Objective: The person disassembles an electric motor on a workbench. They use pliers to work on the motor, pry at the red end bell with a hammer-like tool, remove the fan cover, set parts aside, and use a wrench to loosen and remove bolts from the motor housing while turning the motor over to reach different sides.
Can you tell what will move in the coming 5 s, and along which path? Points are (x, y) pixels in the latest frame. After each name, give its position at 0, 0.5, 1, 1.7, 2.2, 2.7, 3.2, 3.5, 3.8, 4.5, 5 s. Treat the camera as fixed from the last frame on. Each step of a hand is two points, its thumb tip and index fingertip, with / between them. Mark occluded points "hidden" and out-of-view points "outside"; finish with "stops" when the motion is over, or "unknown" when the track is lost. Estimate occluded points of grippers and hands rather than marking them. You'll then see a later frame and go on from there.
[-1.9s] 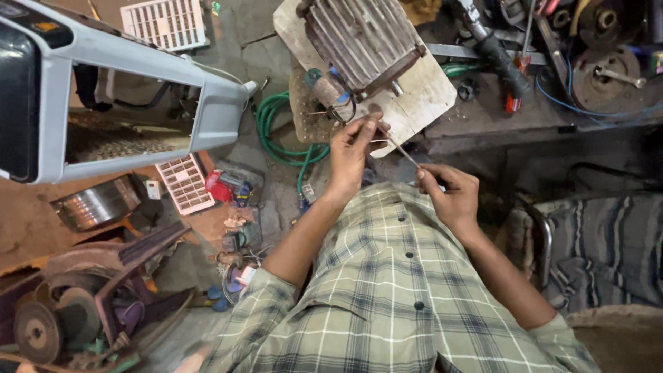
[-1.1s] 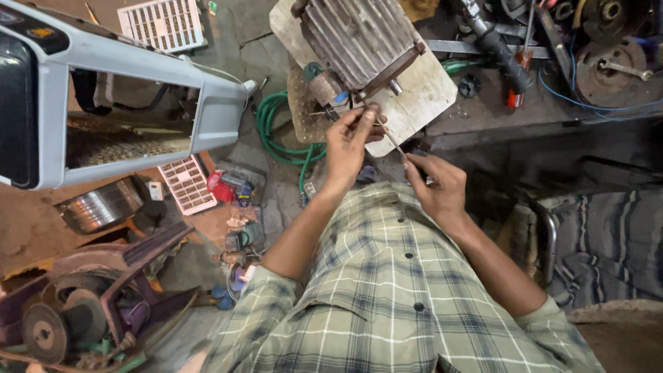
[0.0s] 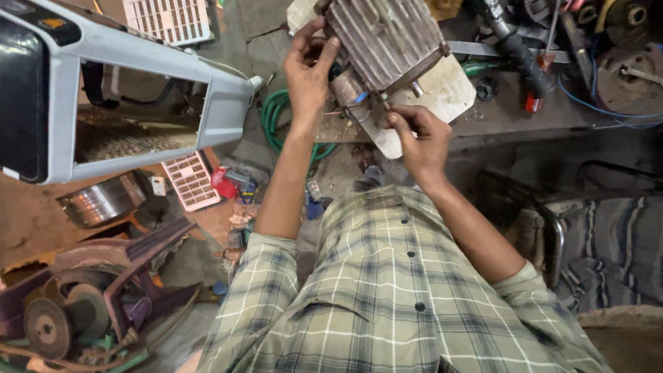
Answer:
left hand: (333, 42)/(322, 22) (331, 42)/(319, 19) (325, 39)/(318, 23) (334, 109)/(329, 98) (333, 110)/(334, 102) (353, 121)/(357, 115) (354, 126)/(358, 119) (354, 126)/(358, 119) (354, 124)/(358, 118) (355, 124)/(358, 118) (363, 119)/(368, 113)
right hand: (393, 118)/(395, 110) (389, 113)/(386, 109) (385, 110)/(382, 118) (384, 105)/(372, 121) (383, 107)/(378, 120) (382, 109)/(383, 117) (389, 99)/(383, 113) (387, 107)/(388, 117) (386, 103)/(381, 119) (387, 100)/(386, 118) (386, 97)/(385, 108)

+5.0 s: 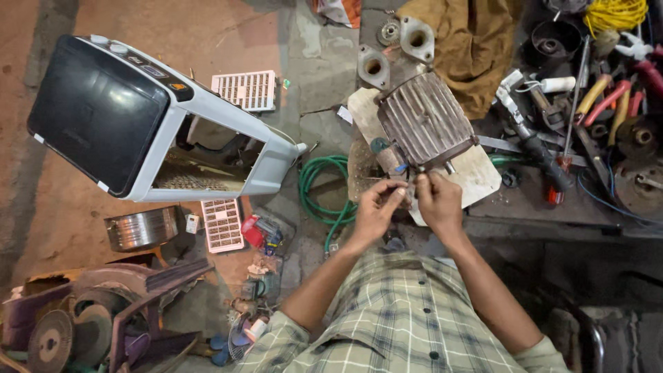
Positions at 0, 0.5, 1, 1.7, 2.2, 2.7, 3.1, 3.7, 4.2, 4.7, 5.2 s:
ribbed electric pump motor: (425, 118) (425, 118) (425, 118) (409, 115) (410, 113) (405, 112) (407, 114) stops
small silver wrench: (651, 182) (651, 182) (651, 182) (651, 182) outside (610, 173) (553, 194) (519, 160) (494, 167) (471, 174) (467, 177)
left hand: (400, 191)/(405, 186) (404, 194)/(409, 189) (391, 193)/(393, 188) (427, 167)/(430, 165) (422, 156)/(429, 150) (422, 156)/(423, 152) (420, 156)/(427, 154) (424, 154)/(423, 150) (427, 154)/(428, 150) (425, 156)/(427, 152) (426, 159)/(431, 156)
right hand: (422, 175)/(420, 184) (421, 171)/(417, 187) (398, 176)/(394, 189) (651, 183)/(651, 174) (650, 180)/outside (587, 175)/(585, 154) (539, 190)/(518, 174) (503, 158)/(497, 149) (483, 138)/(475, 130) (461, 143)/(451, 154) (455, 159)/(454, 167)

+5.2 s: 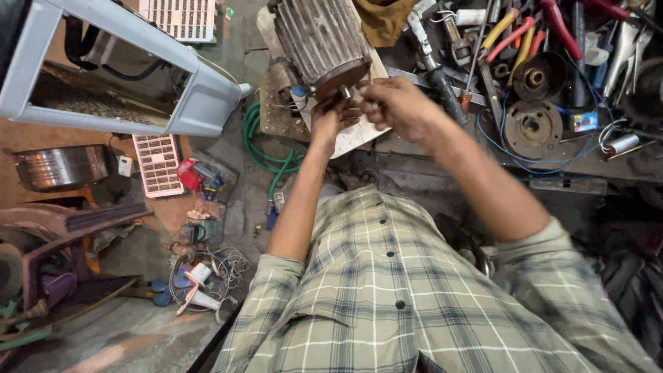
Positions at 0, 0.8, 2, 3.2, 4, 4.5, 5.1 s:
small silver wrench: (359, 102) hidden (371, 89) (373, 85) (365, 85) (369, 91) (359, 88)
left hand: (345, 94)/(351, 92) (350, 90)/(356, 87) (347, 94)/(340, 88) stops
right hand: (362, 89)/(361, 98) (354, 93)/(359, 84) (391, 95)/(389, 87) (392, 91)/(387, 84) (379, 91)/(376, 82) (390, 93)/(384, 86) (374, 97)/(366, 89)

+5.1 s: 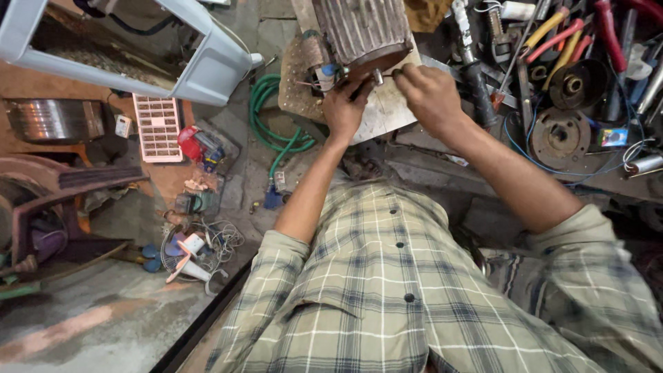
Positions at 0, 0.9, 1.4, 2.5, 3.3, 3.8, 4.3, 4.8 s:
small silver wrench: (388, 76) hidden hidden (394, 75) (409, 85) (405, 83) stops
right hand: (403, 87)/(397, 77) (405, 96)/(399, 81) (404, 96)/(396, 81) (415, 90)/(404, 77) (429, 90)/(425, 81) (409, 97)/(400, 80) (418, 86)/(418, 75) (415, 91)/(403, 77)

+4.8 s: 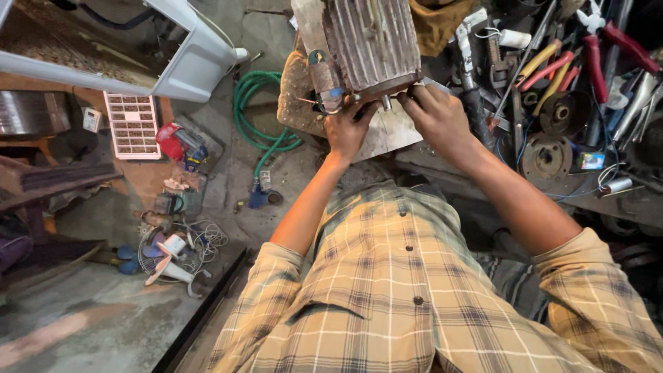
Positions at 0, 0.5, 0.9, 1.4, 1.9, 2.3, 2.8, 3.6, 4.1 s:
small silver wrench: (399, 96) (399, 96) (406, 101) (396, 98) (398, 101) (395, 106) (388, 107) (378, 109) (348, 126)
left hand: (378, 103)/(371, 95) (376, 104)/(365, 97) (378, 104)/(370, 98) (377, 107)/(369, 98) (372, 108)/(363, 102) (359, 118)/(338, 100) (356, 108)/(347, 91) (359, 112)/(349, 99) (342, 115)/(346, 99)
right hand: (415, 111)/(404, 97) (413, 97)/(416, 91) (429, 110)/(426, 104) (414, 113)/(407, 101) (418, 110)/(416, 100) (414, 113)/(410, 106) (399, 113)/(381, 93) (396, 110)/(406, 107) (346, 134)/(332, 147)

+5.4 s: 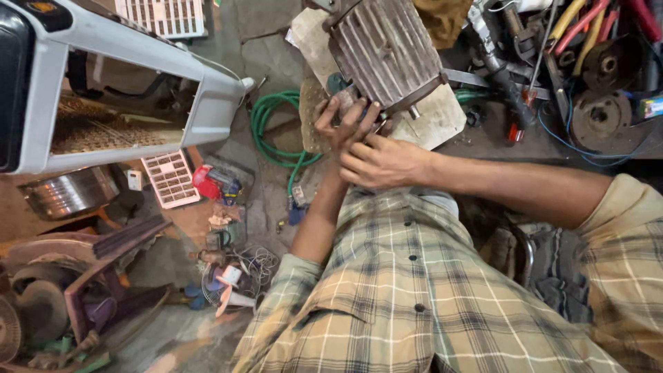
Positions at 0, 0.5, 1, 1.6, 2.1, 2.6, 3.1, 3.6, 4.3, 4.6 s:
small silver wrench: (379, 127) (402, 121) (395, 132) (393, 156) (457, 84) (452, 87) (448, 90) (444, 92) (423, 127) (394, 121)
left hand: (381, 126)/(378, 109) (385, 131)/(374, 113) (386, 133)/(373, 112) (384, 130)/(373, 103) (424, 102)/(390, 45) (422, 101)/(393, 48) (420, 101)/(394, 52) (419, 104)/(393, 57) (386, 126)/(369, 82) (382, 126)/(369, 82)
right hand: (357, 173)/(354, 161) (424, 127)/(424, 111) (415, 134)/(415, 133) (404, 168)/(394, 168) (493, 89)/(477, 75) (445, 102)/(446, 93) (447, 100)/(447, 90) (445, 84)/(459, 84) (447, 136)/(445, 126) (416, 133)/(404, 117)

